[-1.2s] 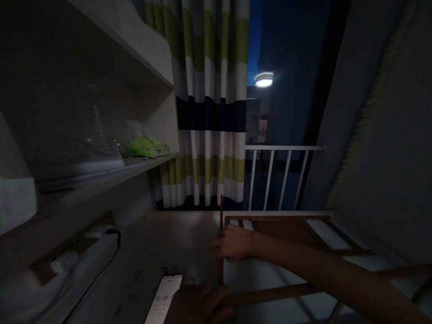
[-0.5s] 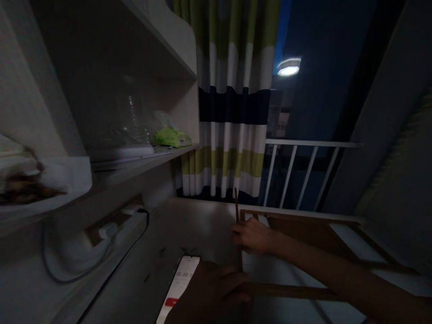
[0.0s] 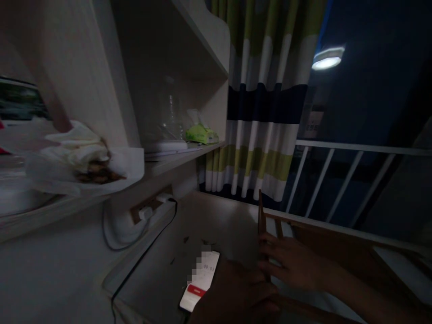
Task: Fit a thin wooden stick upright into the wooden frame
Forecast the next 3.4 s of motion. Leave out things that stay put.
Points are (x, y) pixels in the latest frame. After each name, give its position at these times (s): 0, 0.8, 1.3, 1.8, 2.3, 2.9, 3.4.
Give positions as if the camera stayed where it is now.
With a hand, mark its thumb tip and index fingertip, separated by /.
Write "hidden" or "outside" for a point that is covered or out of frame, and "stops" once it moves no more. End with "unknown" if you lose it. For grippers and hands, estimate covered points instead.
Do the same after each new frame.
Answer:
thin brown wooden stick: (261, 234) (259, 232) (261, 233) (264, 239) (265, 248) stops
left hand: (278, 313)/(272, 298) (218, 245)/(223, 244) (227, 264)/(227, 263) (234, 266)/(231, 267) outside outside outside

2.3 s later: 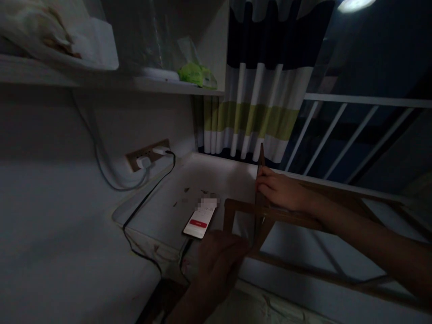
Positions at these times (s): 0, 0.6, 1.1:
left hand: (238, 247)/(244, 245) (266, 235)/(270, 234) (263, 231)/(265, 229)

